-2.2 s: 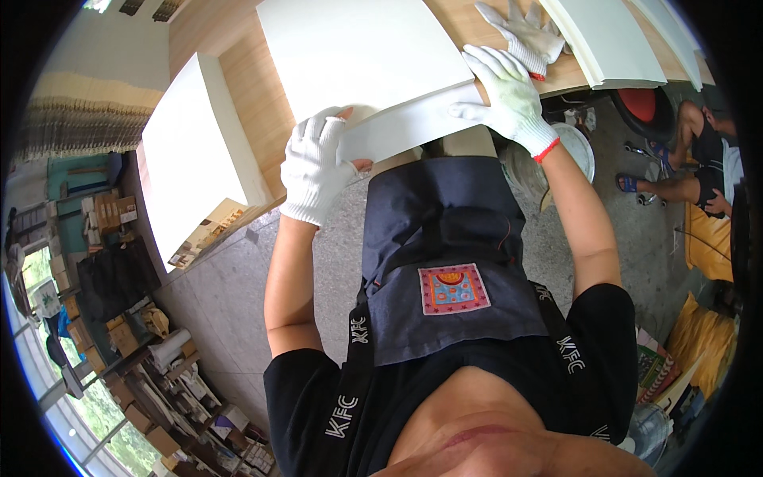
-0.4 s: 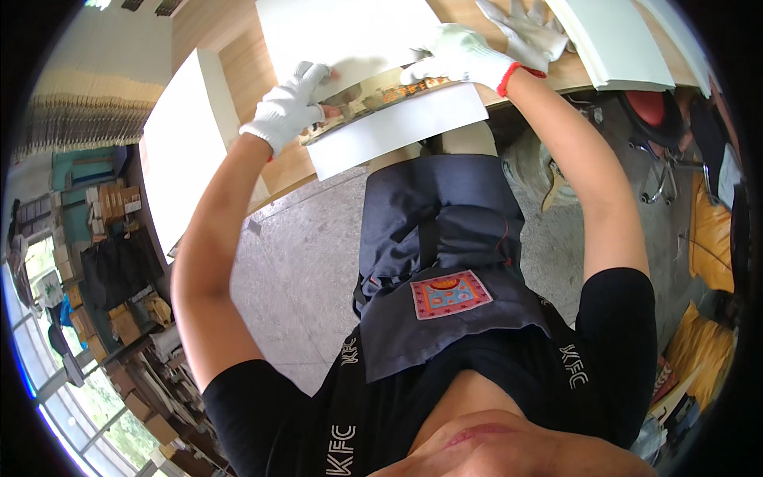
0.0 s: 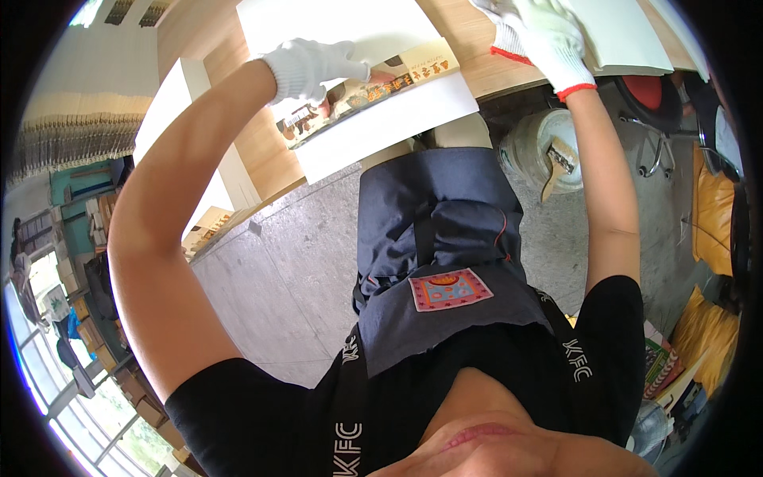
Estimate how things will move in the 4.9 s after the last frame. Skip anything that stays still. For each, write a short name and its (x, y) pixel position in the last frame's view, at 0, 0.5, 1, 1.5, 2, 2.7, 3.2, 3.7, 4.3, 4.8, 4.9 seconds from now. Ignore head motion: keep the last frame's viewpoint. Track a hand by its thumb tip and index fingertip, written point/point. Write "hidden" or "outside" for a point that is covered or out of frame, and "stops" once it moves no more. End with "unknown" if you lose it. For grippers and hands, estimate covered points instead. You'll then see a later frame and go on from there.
white work glove with red cuff: (507, 26) (415, 97) (433, 89) (279, 168) (426, 90) (437, 51) stops
bundle of white sheets with printed flap: (346, 30) (366, 37) (385, 37) (368, 39) (344, 36) (340, 35) (347, 34) (331, 23) (185, 177) (193, 162) (191, 161)
left hand: (324, 103)/(369, 79) (332, 95)/(378, 76) (388, 72)/(393, 59) (379, 81)/(384, 58) (327, 89)/(365, 75) (340, 108)/(374, 77) (297, 130)/(305, 121) (299, 99)/(310, 96) (165, 275)/(169, 268) (179, 235)/(181, 234) (178, 234)/(177, 231)
right hand: (484, 18)/outside (423, 107)/(410, 88) (457, 78)/(432, 68) (307, 146)/(300, 139) (437, 86)/(415, 75) (440, 68)/(419, 43) (454, 43)/(429, 41) outside (239, 106)/(220, 69) (213, 128)/(234, 110) (213, 127)/(233, 109)

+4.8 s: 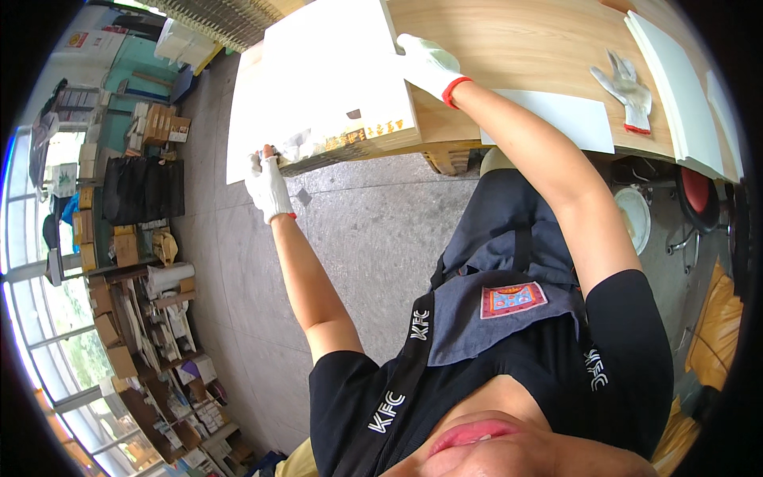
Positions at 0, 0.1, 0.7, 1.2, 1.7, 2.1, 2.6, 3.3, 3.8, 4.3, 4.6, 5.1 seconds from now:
white work glove with red cuff: (628, 92) (628, 92) (619, 90) (441, 115) (507, 199) (628, 114) (641, 101) stops
bundle of white sheets with printed flap: (331, 78) (331, 76) (327, 69) (312, 79) (319, 72) (339, 57) stops
bundle of white sheets with printed flap: (682, 93) (682, 93) (682, 93) (682, 93) (682, 93) (682, 93) (682, 93) (724, 146) (700, 110) (559, 54) (556, 54) (549, 55)
left hand: (267, 145)/(264, 147) (267, 143)/(262, 142) (256, 154)/(249, 148) (256, 148)/(252, 143) (259, 148)/(249, 144) (264, 133)/(236, 110) (651, 101)/(645, 89) (668, 94)/(663, 98) (569, 7)/(577, 20) (453, 70)/(451, 63) (464, 118)/(436, 89) (471, 132)/(447, 104)
right hand: (381, 56)/(399, 55) (382, 55)/(400, 54) (606, 91)/(595, 63) (435, 108)/(437, 91) (503, 183)/(473, 169) (621, 100)/(608, 80) (616, 172)/(632, 151) (627, 210)/(625, 190) (693, 116)/(680, 99) (584, 77)/(581, 72) (590, 109)/(603, 87) (579, 130)/(599, 100)

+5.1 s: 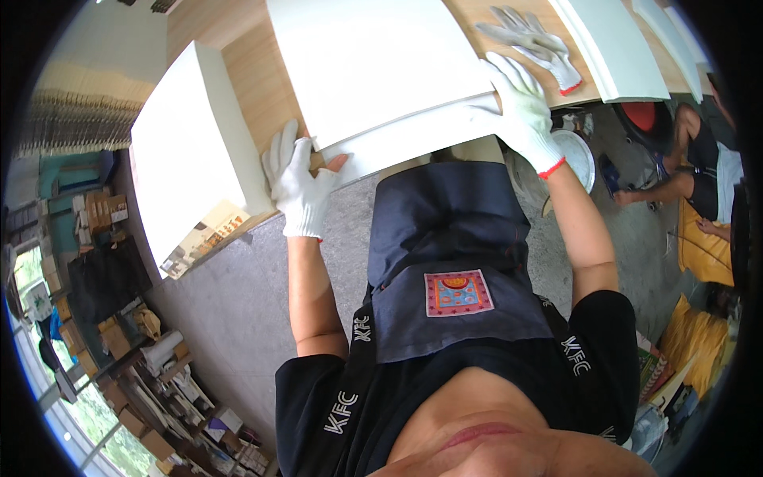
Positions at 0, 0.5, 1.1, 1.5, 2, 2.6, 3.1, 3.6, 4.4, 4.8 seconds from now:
white work glove with red cuff: (536, 45) (536, 45) (536, 45) (536, 45) (536, 45) (536, 45) (536, 45) (536, 45) (456, 91) (299, 156)
bundle of white sheets with printed flap: (376, 60) (386, 60) (370, 67) (382, 61) (386, 62) (389, 54) (389, 49) (403, 46) (389, 25) (390, 39)
left hand: (343, 160)/(310, 142) (341, 161)/(308, 139) (343, 158)/(311, 141) (339, 161)/(309, 141) (355, 160)/(331, 125) (350, 133)/(349, 122) (335, 112)/(323, 116) (331, 113)/(325, 92) (391, 99)/(405, 79) (433, 86)/(421, 65)
right hand: (469, 106)/(486, 61) (467, 108)/(483, 60) (473, 107)/(485, 59) (468, 107)/(485, 58) (467, 104)/(484, 56) (443, 75)/(441, 61) (433, 78)/(445, 64) (433, 75)/(437, 62) (487, 86)/(473, 67) (331, 160)/(322, 150)

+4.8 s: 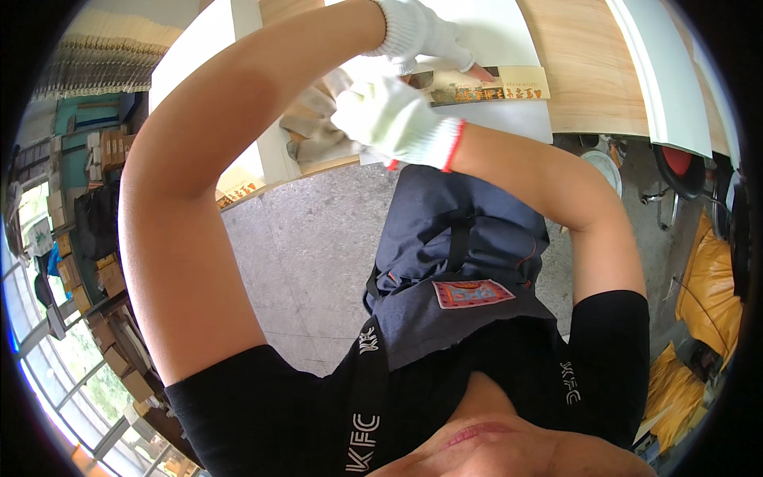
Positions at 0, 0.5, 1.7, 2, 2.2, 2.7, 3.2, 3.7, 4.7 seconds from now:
white work glove with red cuff: (328, 125) (330, 120) (604, 61) stops
bundle of white sheets with printed flap: (459, 24) (455, 18) (423, 18) (427, 7) (424, 3) (408, 10) (183, 105) (214, 107) (199, 107)
left hand: (485, 80)/(474, 54) (451, 72)/(455, 47) (415, 127)/(424, 108) (351, 102)/(361, 94) (369, 75)/(373, 69) (340, 81)/(349, 75) (152, 213)/(158, 203) (183, 195)/(181, 193) (611, 78)/(601, 59)
right hand: (361, 134)/(353, 122) (374, 142)/(361, 120) (549, 77)/(515, 59) (543, 71)/(520, 54) (536, 47)/(516, 28) outside (264, 26)/(265, 19) (249, 67)/(272, 54) (495, 157)/(487, 147)

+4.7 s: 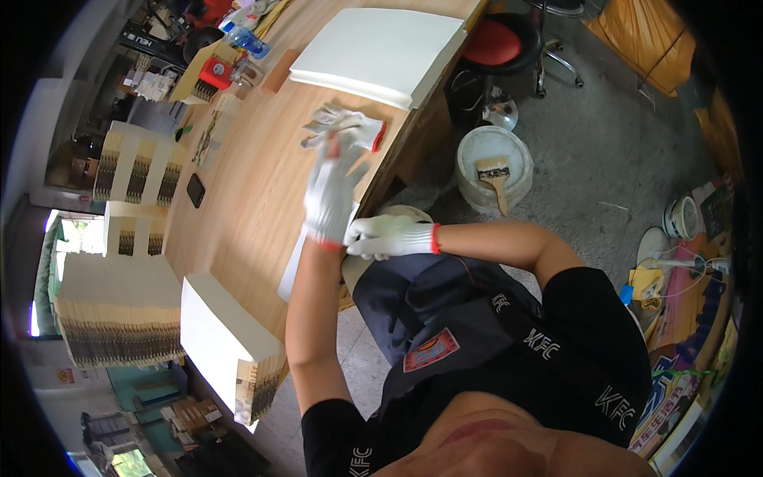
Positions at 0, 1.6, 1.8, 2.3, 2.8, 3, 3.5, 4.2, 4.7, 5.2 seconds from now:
bundle of white sheets with printed flap: (376, 50) (291, 178) (275, 220) (275, 233) stops
left hand: (327, 148)/(332, 136) (248, 235)/(259, 226) (260, 286)/(259, 274) (309, 298)/(281, 300) (313, 301)/(291, 302) (314, 300)/(290, 301) stops
right hand: (351, 253)/(353, 250) (334, 96)/(327, 105) (306, 172)/(312, 167) (340, 197)/(328, 162) (355, 209)/(332, 172) (355, 209)/(332, 171) (354, 208)/(331, 168) (355, 210)/(332, 168) (353, 208)/(330, 168) (354, 201)/(331, 167)

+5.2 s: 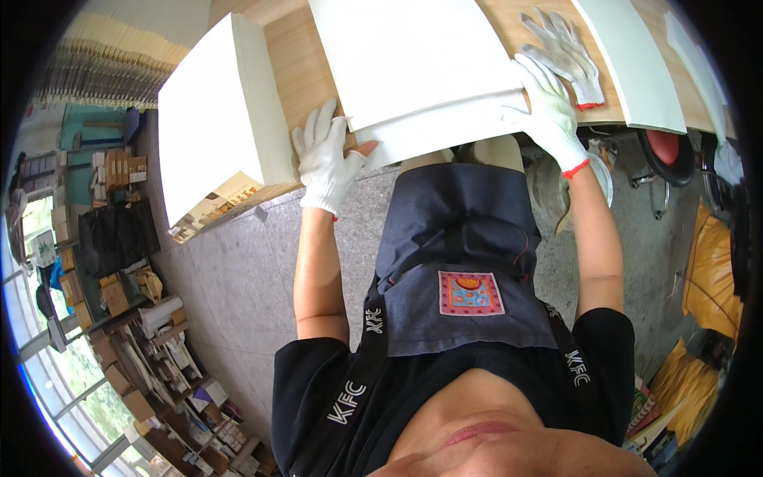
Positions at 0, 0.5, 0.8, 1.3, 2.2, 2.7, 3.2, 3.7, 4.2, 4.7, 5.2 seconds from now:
white work glove with red cuff: (569, 56) (569, 56) (569, 56) (569, 56) (569, 56) (569, 56) (448, 103) (422, 110) (566, 47) stops
bundle of white sheets with printed flap: (411, 54) (409, 50) (409, 50) (410, 49) (408, 41) (406, 29) (417, 35) (419, 25) (406, 26) stops
left hand: (371, 145)/(346, 122) (369, 145)/(345, 122) (369, 144)/(345, 115) (395, 150)/(393, 110) (372, 101)/(358, 92) (376, 94)/(439, 81) (398, 86)/(431, 79) (408, 87)/(438, 76) (385, 86)/(439, 71) (429, 117)/(441, 95) (362, 98)/(362, 91)
right hand: (502, 105)/(517, 59) (498, 108)/(514, 59) (499, 105)/(513, 60) (494, 101)/(505, 60) (471, 72)/(478, 67) (536, 58)/(527, 37) (467, 104)/(459, 96) (457, 116)/(451, 106) (499, 82)/(485, 58) (513, 77)/(485, 64) (513, 63)/(494, 56)

